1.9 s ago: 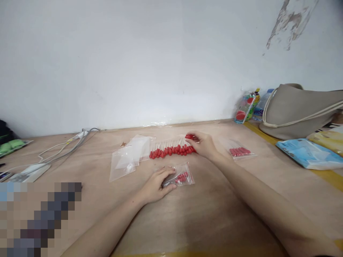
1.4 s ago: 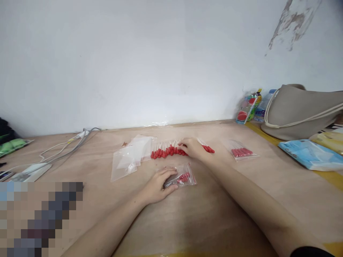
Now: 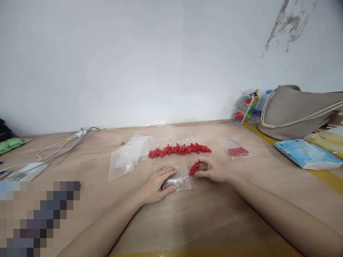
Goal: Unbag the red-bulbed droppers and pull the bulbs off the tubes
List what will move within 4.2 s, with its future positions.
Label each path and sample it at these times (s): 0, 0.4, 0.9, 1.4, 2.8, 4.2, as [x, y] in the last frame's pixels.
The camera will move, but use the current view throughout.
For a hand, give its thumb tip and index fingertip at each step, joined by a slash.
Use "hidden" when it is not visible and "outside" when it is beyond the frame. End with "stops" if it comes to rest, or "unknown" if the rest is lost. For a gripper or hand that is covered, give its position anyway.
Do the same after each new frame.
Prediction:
clear zip bag: [178, 179] [180, 178] [182, 175] [182, 175] [172, 187] [124, 160]
clear zip bag: [236, 149] [236, 149] [236, 149] [236, 149] [225, 173] [192, 183]
bunch of red-bulbed droppers: [189, 173] [206, 155] [187, 141] hidden hidden hidden
left hand: [175, 188]/[178, 171] [167, 169]/[169, 167] [168, 145]/[168, 143] [173, 148]/[170, 146] [173, 185]/[171, 179] [184, 179]/[175, 166]
right hand: [195, 176]/[193, 168] [211, 147]/[209, 145] [189, 143]/[185, 141] [189, 151]/[189, 146] [225, 180]/[227, 174] [184, 173]/[176, 173]

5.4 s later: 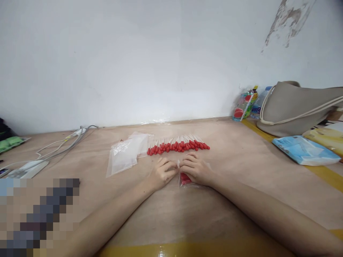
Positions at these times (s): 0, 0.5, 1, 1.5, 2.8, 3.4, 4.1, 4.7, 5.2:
clear zip bag: [192, 177] [191, 179] [192, 176] [190, 174] [192, 171] [190, 171] stops
bunch of red-bulbed droppers: hidden hidden hidden [187, 168] [178, 170] [145, 138] [149, 147] hidden hidden
bunch of red-bulbed droppers: hidden hidden hidden [189, 169] [189, 169] [189, 169] [189, 169] [189, 164] [180, 164]
left hand: [176, 172]/[179, 173] [175, 172]/[174, 176] [175, 173]/[175, 178] [175, 171]/[178, 172] [176, 173]/[180, 171] [143, 141]/[142, 138] [151, 150]/[152, 149] [184, 170]/[182, 166] [174, 169]/[177, 169]
right hand: [183, 168]/[181, 173] [181, 171]/[180, 176] [183, 169]/[180, 171] [198, 175]/[196, 171] [200, 171]/[199, 167] stops

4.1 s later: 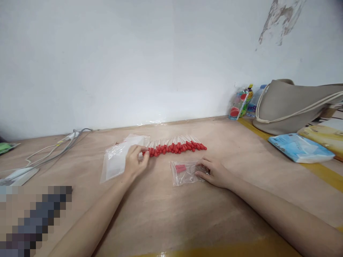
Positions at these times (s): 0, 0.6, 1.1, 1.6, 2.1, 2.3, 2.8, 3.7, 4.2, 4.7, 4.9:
clear zip bag: [187, 173] [188, 172] [186, 172] [186, 172] [187, 171] [186, 172] [177, 182] [120, 159] [116, 161] stops
bunch of red-bulbed droppers: [185, 168] [185, 168] [174, 169] [141, 136] [171, 143] hidden hidden hidden hidden hidden hidden
left hand: [147, 153]/[148, 152] [181, 173]/[179, 168] [171, 172]/[174, 171] [137, 138]/[138, 135] [171, 143]/[174, 145] [173, 154]/[177, 151] [167, 178]/[171, 169] [122, 155]/[119, 153] [164, 181]/[168, 172] [160, 147]/[156, 148] [158, 148]/[155, 149]
right hand: [198, 173]/[197, 168] [198, 175]/[195, 166] [197, 175]/[195, 167] [197, 175]/[195, 167] [197, 175]/[195, 168] [197, 176]/[194, 168] [192, 185]/[183, 170] [183, 174]/[178, 169] [186, 175]/[179, 164] stops

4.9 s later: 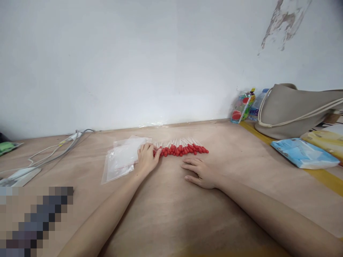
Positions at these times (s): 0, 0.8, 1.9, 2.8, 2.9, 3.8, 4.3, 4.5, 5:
red dropper bulb: [155, 152] [170, 172] [172, 176] [161, 172] [160, 169] [152, 167] hidden hidden hidden
clear dropper tube: [156, 144] [180, 172] [178, 175] [189, 165] [185, 163] [189, 162] hidden hidden hidden
left hand: [160, 150]/[157, 151] [165, 173]/[167, 172] [174, 177]/[177, 175] [162, 173]/[165, 173] [159, 170]/[162, 168] [156, 170]/[157, 166] [153, 162]/[153, 157] [163, 152]/[162, 152] [172, 143]/[170, 147]
right hand: [187, 179]/[181, 167] [182, 174]/[178, 171] [180, 177]/[175, 179] [191, 167]/[185, 163] [191, 165]/[185, 160] [188, 171]/[187, 167] stops

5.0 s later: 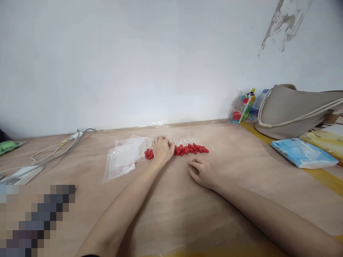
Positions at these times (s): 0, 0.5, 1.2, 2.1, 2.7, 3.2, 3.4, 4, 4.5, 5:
red dropper bulb: hidden [168, 170] [172, 177] [171, 184] [159, 170] [160, 169] [162, 170] [176, 175] [207, 155] [207, 155]
clear dropper tube: hidden [182, 163] [179, 177] [179, 184] [191, 158] [190, 160] hidden hidden hidden hidden
left hand: [172, 143]/[170, 146] [164, 174]/[164, 173] [174, 180]/[177, 176] [174, 186]/[174, 187] [158, 174]/[163, 168] [157, 174]/[161, 168] [160, 176]/[163, 171] [174, 179]/[173, 175] [179, 155]/[177, 151] [178, 151]/[176, 150]
right hand: [190, 169]/[187, 167] [190, 167]/[191, 151] [181, 180]/[177, 177] [184, 185]/[178, 183] [196, 160]/[191, 155] [192, 163]/[191, 164] [188, 167]/[189, 165] [184, 180]/[178, 172] [206, 154]/[206, 154] [204, 153]/[206, 155]

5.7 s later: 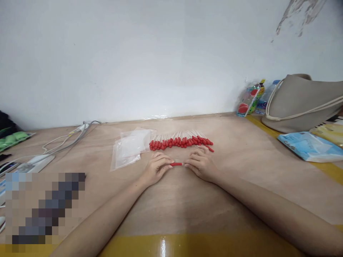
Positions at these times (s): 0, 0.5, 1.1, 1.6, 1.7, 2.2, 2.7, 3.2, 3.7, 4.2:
red dropper bulb: [176, 164] [177, 166] [179, 169] [177, 171] [176, 171] [163, 162] [146, 153] hidden hidden hidden
clear dropper tube: [186, 164] [183, 166] [184, 169] [184, 170] [183, 170] [186, 163] [193, 150] hidden hidden hidden
red-bulbed dropper: hidden hidden hidden hidden hidden hidden hidden hidden [166, 140] [178, 163]
left hand: [172, 166]/[175, 163] [179, 166]/[180, 164] [180, 170]/[180, 169] [178, 171]/[179, 172] [177, 171]/[178, 172] [162, 161]/[166, 159] [147, 155]/[149, 154] [154, 154]/[152, 150] [171, 139]/[168, 141] [170, 164]/[170, 163]
right hand: [186, 164]/[185, 164] [184, 167]/[183, 164] [187, 170]/[185, 170] [188, 171]/[184, 171] [189, 171]/[183, 170] [195, 165]/[187, 163] [198, 151]/[194, 154] [188, 161]/[192, 159] [193, 163]/[191, 152] [191, 165]/[187, 147]

